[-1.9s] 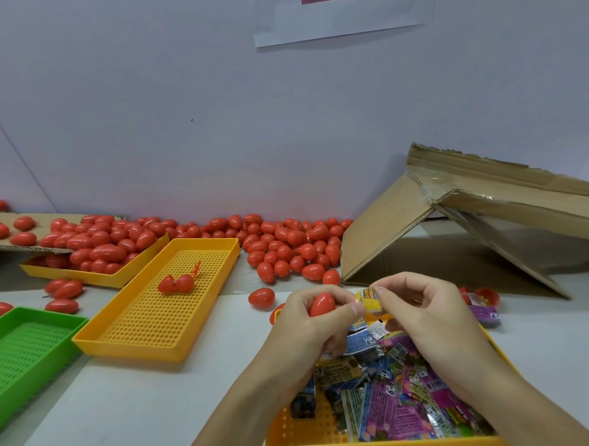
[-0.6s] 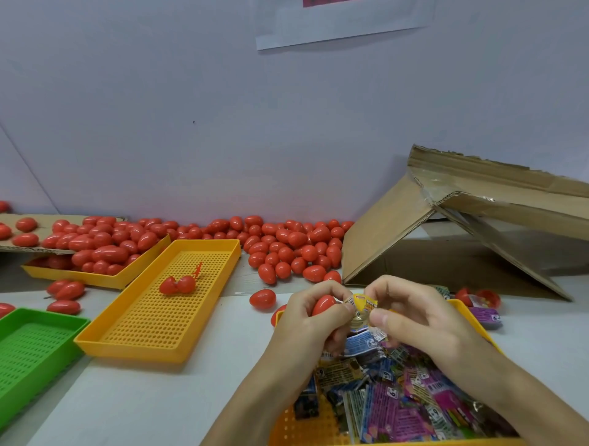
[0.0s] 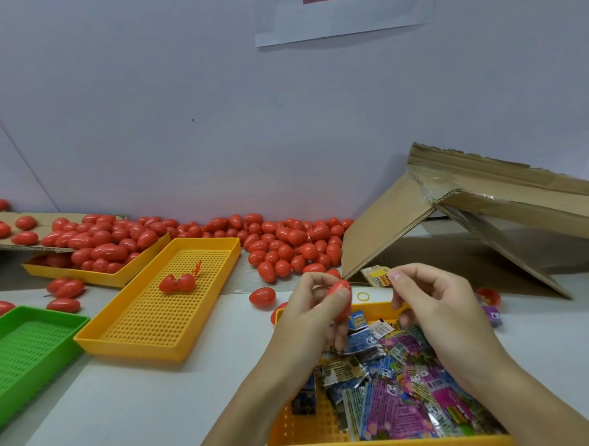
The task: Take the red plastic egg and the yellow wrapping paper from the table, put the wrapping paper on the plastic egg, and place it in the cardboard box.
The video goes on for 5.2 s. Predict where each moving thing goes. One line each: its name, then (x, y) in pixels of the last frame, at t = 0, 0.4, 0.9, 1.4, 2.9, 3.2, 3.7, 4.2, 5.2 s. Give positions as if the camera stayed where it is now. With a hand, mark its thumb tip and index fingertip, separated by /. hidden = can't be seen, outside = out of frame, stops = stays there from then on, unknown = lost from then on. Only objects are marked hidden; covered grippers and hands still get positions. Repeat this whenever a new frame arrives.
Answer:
red plastic egg: (340, 296) (349, 295) (347, 298) (350, 298) (344, 289) (356, 299) (353, 296) (356, 309) (356, 310)
yellow wrapper sleeve: (377, 276) (367, 275) (358, 283) (363, 287) (353, 280) (361, 288) (359, 287) (367, 301) (367, 303)
left hand: (352, 291)/(345, 289) (369, 303)/(352, 286) (374, 307)/(350, 289) (371, 305)/(351, 287) (359, 289)/(356, 283) (366, 299)/(359, 291) (370, 298)/(356, 290) (380, 318)/(364, 295) (384, 320)/(362, 292)
right hand: (391, 269)/(382, 288) (384, 275)/(370, 282) (371, 287)/(364, 287) (377, 292)/(363, 266) (353, 313)/(354, 276) (345, 325)/(349, 278) (350, 319)/(352, 283) (373, 294)/(367, 297) (373, 295)/(365, 297)

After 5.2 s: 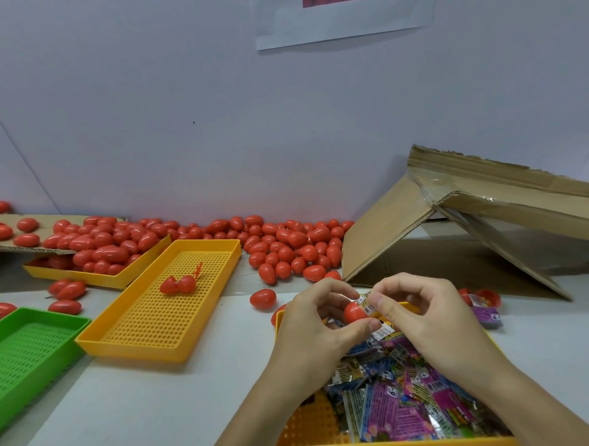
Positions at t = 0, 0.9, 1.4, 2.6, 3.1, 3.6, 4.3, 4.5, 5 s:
red plastic egg: (356, 312) (362, 304) (362, 303) (361, 302) (360, 300) (357, 296) (323, 278) (321, 281) (328, 278)
yellow wrapper sleeve: (367, 304) (362, 294) (361, 294) (362, 304) (360, 298) (358, 293) (322, 283) (320, 286) (327, 281)
left hand: (384, 322)/(362, 294) (366, 294)/(361, 292) (367, 296)/(358, 295) (357, 286)/(379, 295) (352, 286)/(369, 294) (356, 283)/(376, 295) (344, 283)/(331, 274) (350, 290)/(329, 281) (334, 277)/(339, 279)
right hand: (373, 297)/(365, 299) (345, 330)/(352, 285) (352, 323)/(350, 280) (352, 323)/(343, 277) (347, 314)/(344, 273) (356, 315)/(347, 273) (364, 302)/(355, 261) (363, 303)/(354, 261) (367, 300)/(353, 268)

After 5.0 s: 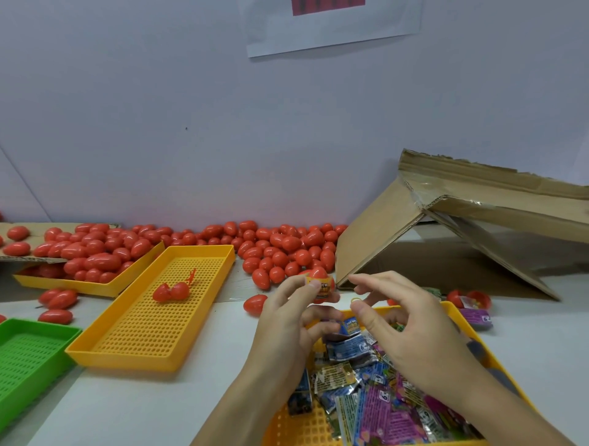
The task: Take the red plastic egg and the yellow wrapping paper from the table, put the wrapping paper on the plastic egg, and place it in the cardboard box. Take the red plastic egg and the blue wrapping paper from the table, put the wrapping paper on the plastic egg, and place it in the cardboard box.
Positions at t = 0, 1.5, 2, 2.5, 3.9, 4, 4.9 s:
red plastic egg: (318, 284) (576, 199) stops
red plastic egg: hidden (326, 282) (321, 253) (309, 285) (305, 311) (308, 313) (314, 317)
blue wrapper sleeve: (350, 348) (350, 348) (350, 348) (355, 350) (366, 298) (364, 300) (355, 308)
left hand: (325, 283)/(331, 284) (335, 280)/(332, 274) (328, 249)/(322, 246) (303, 279)/(308, 275) (312, 297)/(323, 303) (314, 302)/(324, 309) (351, 314)/(349, 319)
right hand: (358, 305)/(344, 273) (357, 307)/(342, 301) (360, 307)/(343, 298) (337, 354)/(328, 342) (366, 295)/(365, 291) (365, 296)/(364, 294) (360, 302)/(366, 296)

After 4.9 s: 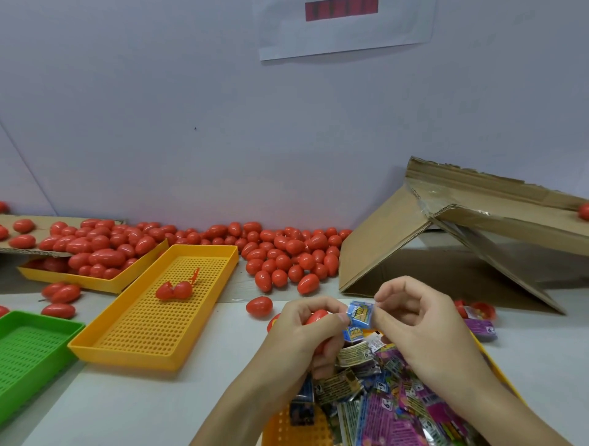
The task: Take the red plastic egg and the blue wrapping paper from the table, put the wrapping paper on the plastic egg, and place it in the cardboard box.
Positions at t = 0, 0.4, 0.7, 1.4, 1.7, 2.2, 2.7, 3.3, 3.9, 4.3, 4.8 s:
red plastic egg: (318, 322) (326, 329) (326, 328) (332, 349) (334, 343) (339, 322) (351, 313) (349, 307) (344, 304) (349, 312) (348, 312)
blue wrapper sleeve: (360, 315) (366, 337) (367, 341) (361, 352) (367, 361) (383, 303) (374, 301) (371, 298) (362, 302) (365, 304) (366, 313)
left hand: (356, 320)/(354, 326) (359, 331)/(359, 342) (360, 333)/(360, 343) (359, 325)/(356, 346) (362, 329)/(365, 352) (349, 330)/(351, 311) (358, 322)/(349, 295) (350, 312)/(351, 296) (349, 310)/(345, 291) (356, 317)/(349, 296) (360, 326)/(351, 302)
right hand: (364, 308)/(371, 303) (374, 337)/(341, 294) (374, 343)/(343, 298) (362, 330)/(342, 320) (354, 326)/(363, 365) (383, 285)/(372, 300) (380, 286)/(377, 297) (380, 284)/(374, 289) (364, 307)/(361, 296) (370, 301)/(369, 294) (363, 309)/(353, 296)

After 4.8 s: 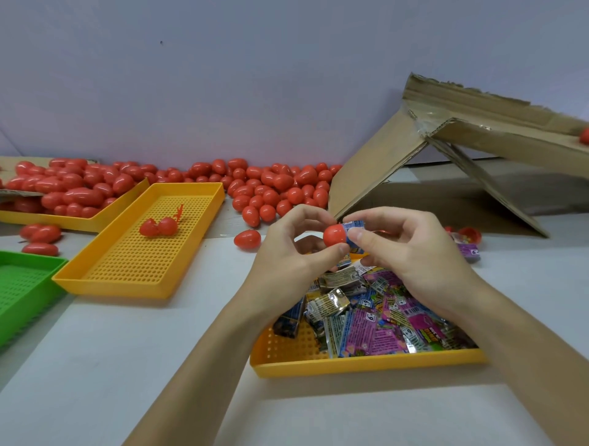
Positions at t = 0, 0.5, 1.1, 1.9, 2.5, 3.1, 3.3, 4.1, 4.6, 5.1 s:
blue wrapper sleeve: (354, 235) (356, 230) (355, 232) (348, 223) (342, 224) (339, 231) (330, 237) (343, 232) stops
left hand: (348, 248)/(339, 226) (345, 248)/(343, 224) (343, 234)/(344, 222) (338, 226)/(345, 219) (335, 222)/(340, 222) (345, 226)/(362, 237) (352, 232)/(357, 252) (344, 224)/(363, 243) (343, 222)/(363, 241) (333, 217)/(361, 226)
right hand: (351, 230)/(341, 219) (357, 230)/(345, 215) (355, 232)/(342, 219) (347, 231)/(344, 204) (332, 250)/(341, 217) (335, 255)/(331, 220) (333, 262)/(327, 228) (335, 250)/(333, 219) stops

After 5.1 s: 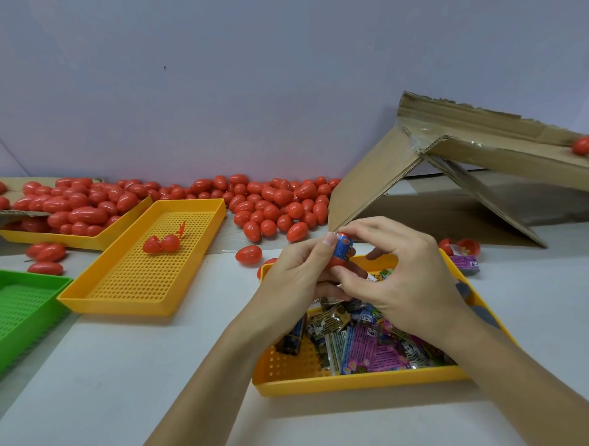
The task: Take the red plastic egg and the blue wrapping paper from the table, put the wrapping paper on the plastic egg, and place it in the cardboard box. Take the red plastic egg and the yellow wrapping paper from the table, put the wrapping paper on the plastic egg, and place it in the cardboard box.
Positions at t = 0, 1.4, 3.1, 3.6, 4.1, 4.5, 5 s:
red plastic egg: (340, 251) (338, 254) (314, 232) (327, 187) (581, 124) stops
blue wrapper sleeve: (341, 246) (340, 251) (313, 230) (319, 191) (506, 116) (506, 116) hidden
left hand: (332, 233)/(360, 242) (339, 241)/(354, 257) (303, 221)/(332, 229) (329, 182)/(330, 188) (403, 95)/(399, 106) (284, 244)/(290, 243) (260, 253)/(275, 248)
right hand: (334, 264)/(332, 232) (332, 273)/(326, 235) (354, 235)/(353, 197) (347, 240)/(345, 215) (355, 235)/(348, 213) (360, 250)/(341, 244) (357, 258)/(337, 258)

